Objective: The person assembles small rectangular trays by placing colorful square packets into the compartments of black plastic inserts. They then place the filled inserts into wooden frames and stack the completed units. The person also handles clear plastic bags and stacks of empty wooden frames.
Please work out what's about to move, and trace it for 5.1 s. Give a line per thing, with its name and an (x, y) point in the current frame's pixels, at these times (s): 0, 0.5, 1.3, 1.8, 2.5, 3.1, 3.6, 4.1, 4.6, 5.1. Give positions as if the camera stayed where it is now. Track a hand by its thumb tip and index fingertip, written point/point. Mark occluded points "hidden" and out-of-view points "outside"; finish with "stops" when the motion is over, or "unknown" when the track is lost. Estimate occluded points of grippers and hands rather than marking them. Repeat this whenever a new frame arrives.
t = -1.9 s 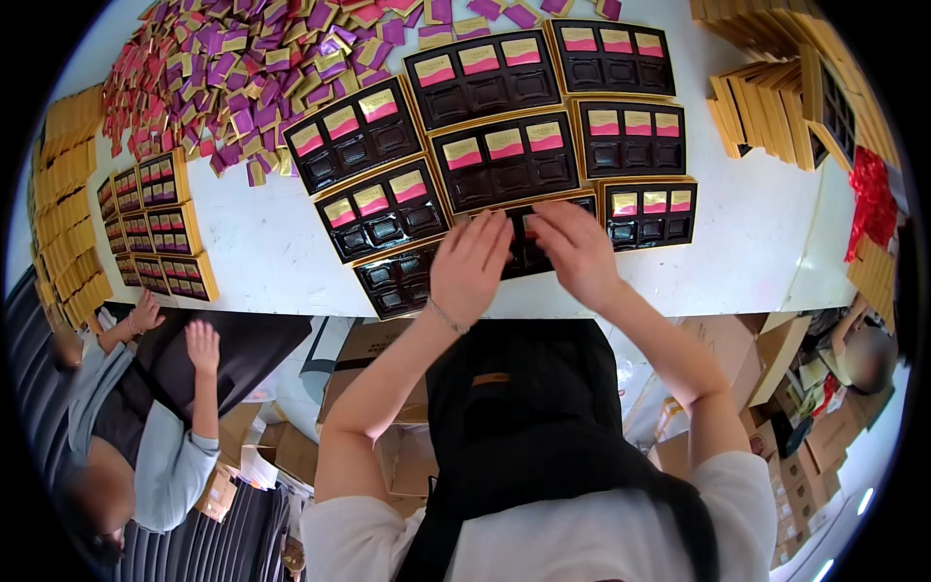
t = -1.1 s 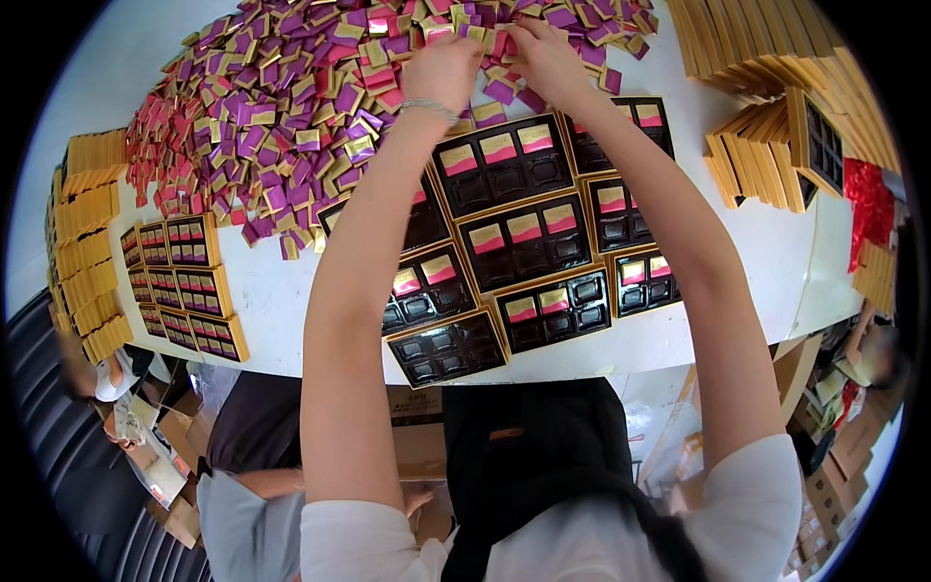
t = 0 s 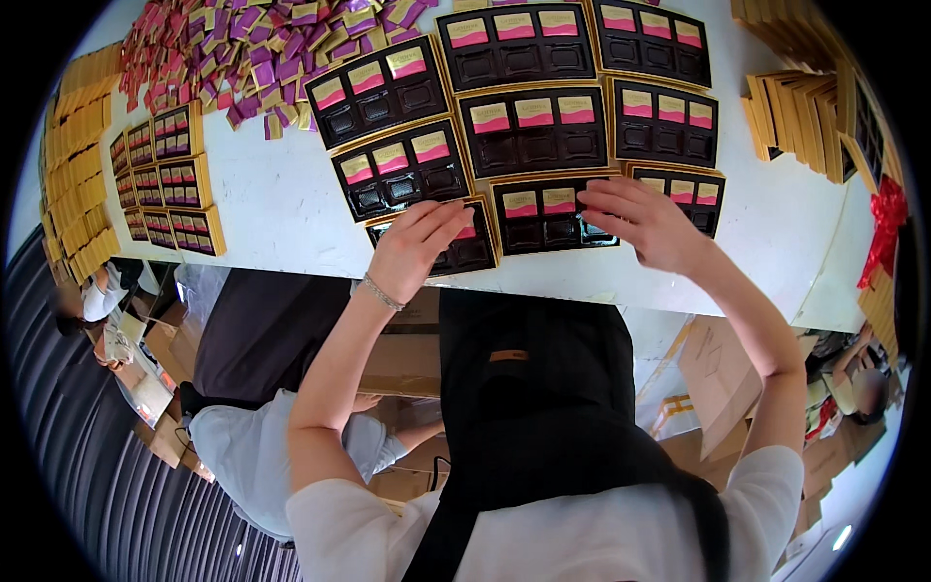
pink and gold packet: hidden hidden hidden outside (400, 236) stops
pink and gold packet: hidden hidden hidden hidden (478, 75) (448, 166) (428, 232) stops
purple and gold packet: hidden hidden hidden hidden hidden hidden hidden (317, 85) (331, 105) (344, 126)
purple and gold packet: hidden hidden hidden hidden hidden hidden hidden (375, 69) (377, 90) (379, 110)
left hand: (441, 240)/(467, 213) (489, 276)/(471, 220) outside outside (404, 243)/(378, 234) (453, 272)/(415, 230) (352, 63)/(345, 40) (328, 96)/(322, 77) (395, 174)/(369, 121) (334, 136)/(311, 120)
right hand: (622, 223)/(594, 210) (592, 259)/(600, 200) outside outside (497, 88)/(497, 77) (442, 288)/(434, 230) (390, 30)/(365, 15) (399, 88)/(377, 60) (409, 172)/(388, 111) (400, 113)/(388, 79)

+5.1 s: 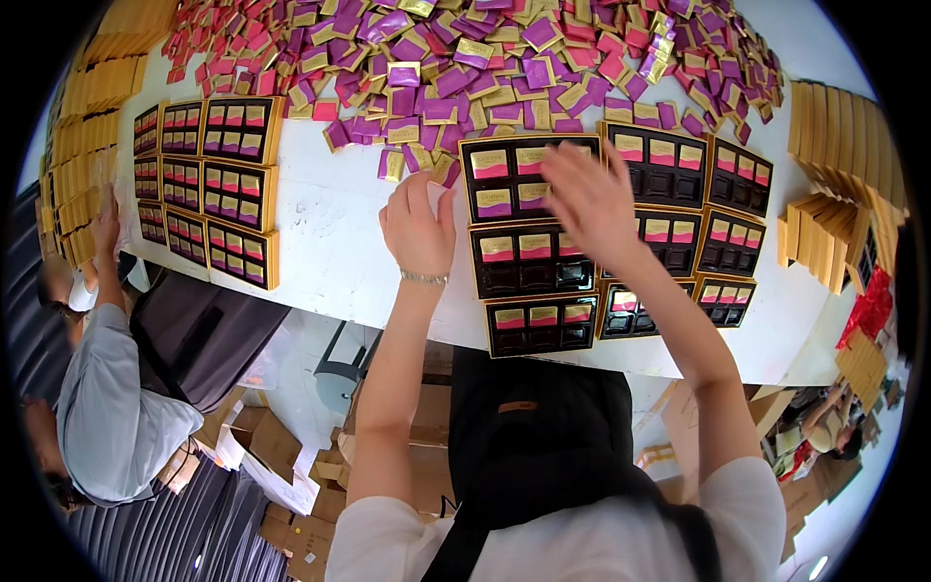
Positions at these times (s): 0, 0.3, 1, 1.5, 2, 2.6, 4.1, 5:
purple and gold packet: hidden (428, 162) (580, 192) stops
purple and gold packet: hidden hidden (631, 161) (621, 183) (630, 184) stops
purple and gold packet: hidden hidden (625, 138) (659, 161) (689, 184) (692, 198) hidden (690, 190)
purple and gold packet: hidden hidden hidden hidden (541, 71) (665, 185) stops
left hand: (452, 196)/(434, 173) (439, 176)/(419, 159) (577, 240)/(577, 192) (536, 90)/(539, 70) (525, 66)/(529, 50) (646, 199)/(657, 176) (561, 91)/(563, 65) (512, 311)/(511, 279)
right hand: (546, 201)/(548, 165) (530, 81)/(543, 53) (635, 129)/(623, 118) (629, 178)/(619, 168) (690, 189)/(685, 155) (688, 207)/(698, 190) (609, 103)/(604, 77) (545, 315)/(551, 280)

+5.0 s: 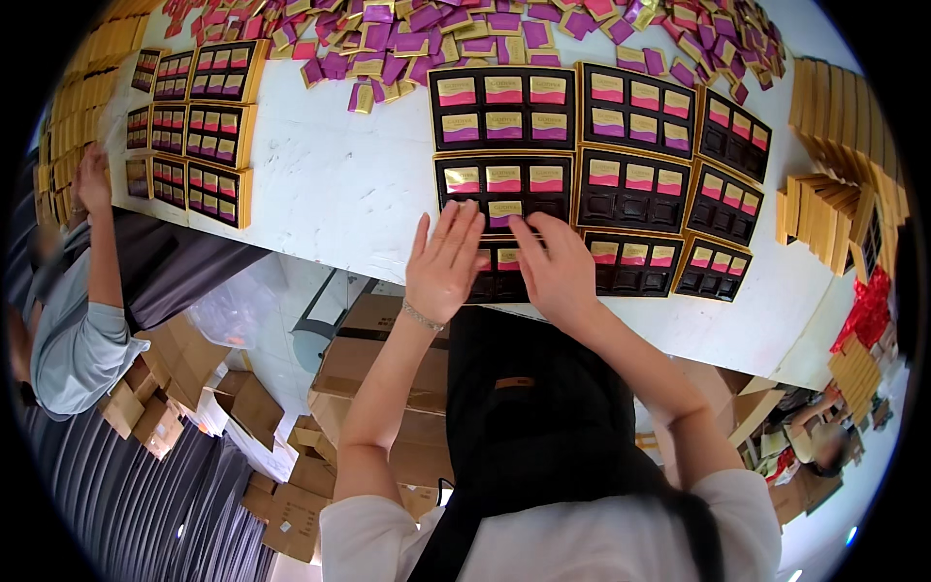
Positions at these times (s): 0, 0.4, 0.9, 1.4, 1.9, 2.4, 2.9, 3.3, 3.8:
purple and gold packet: hidden hidden hidden hidden hidden hidden (571, 107) (544, 221) (541, 212)
purple and gold packet: hidden hidden hidden hidden hidden hidden (423, 39) (504, 244) (477, 285)
left hand: (480, 254)/(479, 217) (474, 247)/(471, 199) (426, 81)/(458, 60) (428, 107)/(462, 72) (439, 97)/(464, 66) (442, 84)/(456, 51) (429, 52)/(437, 26) (513, 243)/(496, 227) (479, 288)/(471, 281)
right hand: (515, 260)/(521, 219) (509, 241)/(514, 199) (557, 58)/(563, 40) (527, 70)/(500, 69) (530, 81)/(513, 80) (523, 59)/(521, 43) (579, 119)/(565, 107) (571, 236)/(555, 220) (547, 264)/(540, 218)

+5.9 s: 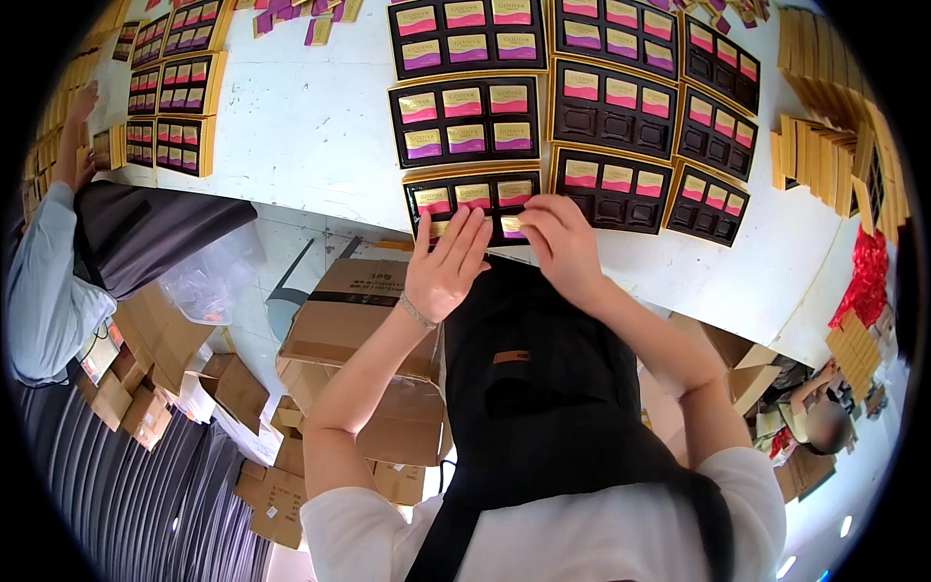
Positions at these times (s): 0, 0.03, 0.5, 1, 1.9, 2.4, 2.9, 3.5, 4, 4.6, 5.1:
purple and gold packet: hidden hidden hidden hidden outside (592, 65) (588, 91) (582, 122) stops
purple and gold packet: hidden hidden hidden hidden outside (631, 67) hidden hidden (620, 129) stops
left hand: (477, 253)/(486, 222) (472, 255)/(483, 226) (471, 254)/(483, 230) (356, 71)/(379, 40) outside (572, 74)/(578, 61) (568, 178)/(583, 135) (403, 33)/(380, 6) (396, 48)/(398, 37) (411, 10)/outside outside
right hand: (527, 233)/(525, 219) (524, 239)/(522, 221) (519, 284)/(509, 235) (546, 20)/(526, 7) outside (637, 79)/(632, 64) (603, 169)/(609, 127) (604, 139)/(611, 98) (458, 12)/outside outside outside

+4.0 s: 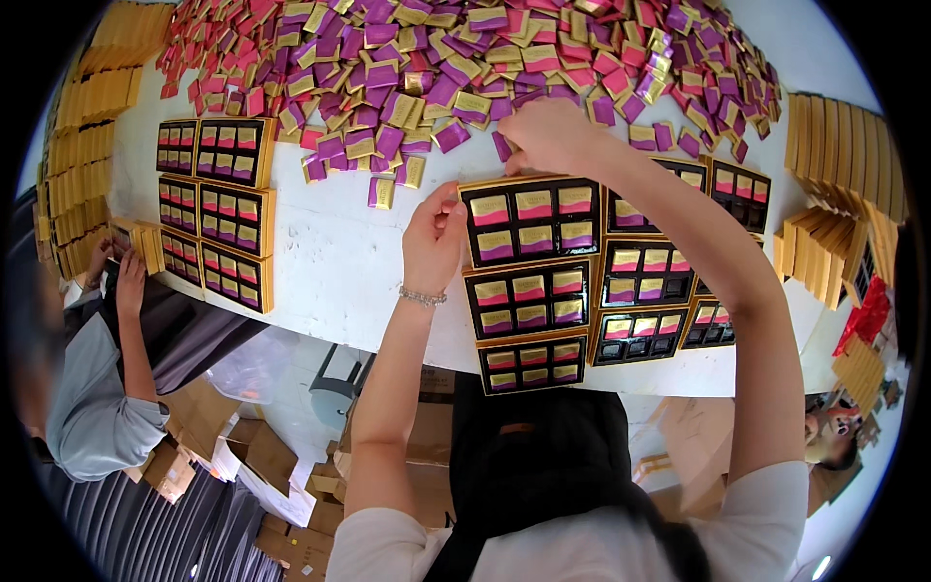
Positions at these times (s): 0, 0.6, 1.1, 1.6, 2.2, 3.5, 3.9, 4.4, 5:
purple and gold packet: hidden hidden hidden (677, 258) (672, 277) (664, 273) (662, 270) hidden hidden
purple and gold packet: hidden hidden hidden (707, 258) (702, 274) hidden hidden (641, 349) (641, 349)
left hand: (457, 208)/(454, 189) (469, 166)/(471, 138) (436, 136)/(434, 116) (604, 356)/(604, 352) (600, 371)/(605, 342) (619, 371)/(634, 342) (618, 365)/(632, 341) (554, 173)/(563, 149) (492, 151)/(499, 115)
right hand: (513, 169)/(520, 141) (516, 145)/(501, 129) (483, 128)/(474, 120) (700, 241)/(695, 228) (697, 259)/(693, 261) (646, 318)/(673, 282) (636, 319)/(669, 276) (599, 150)/(601, 133) (544, 135)/(540, 101)

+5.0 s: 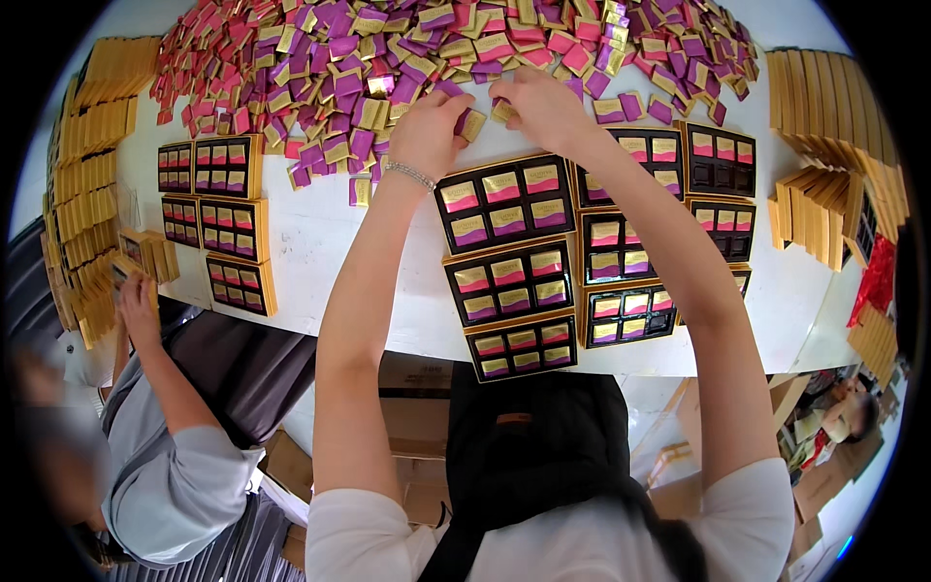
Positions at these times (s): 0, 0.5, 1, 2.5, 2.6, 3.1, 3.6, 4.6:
purple and gold packet: (470, 125) (462, 134) (658, 326) stops
purple and gold packet: (503, 111) (607, 121) (688, 305) (695, 310) stops
purple and gold packet: hidden hidden hidden hidden hidden (644, 129) (696, 170) hidden
purple and gold packet: hidden hidden hidden hidden hidden (699, 139) (710, 170) hidden
left hand: (462, 141)/(464, 106) (478, 145)/(470, 121) (651, 329)/(658, 313) (502, 123)/(505, 95) (503, 122)/(506, 95) (642, 141)/(634, 122) (695, 166)/(715, 141) (686, 210)/(695, 179)
right hand: (512, 120)/(503, 87) (623, 129)/(620, 129) (692, 309)/(697, 300) (552, 93)/(558, 78) (556, 91)/(558, 76) (709, 137)/(701, 120) (719, 167)/(715, 157) (713, 192)/(718, 174)

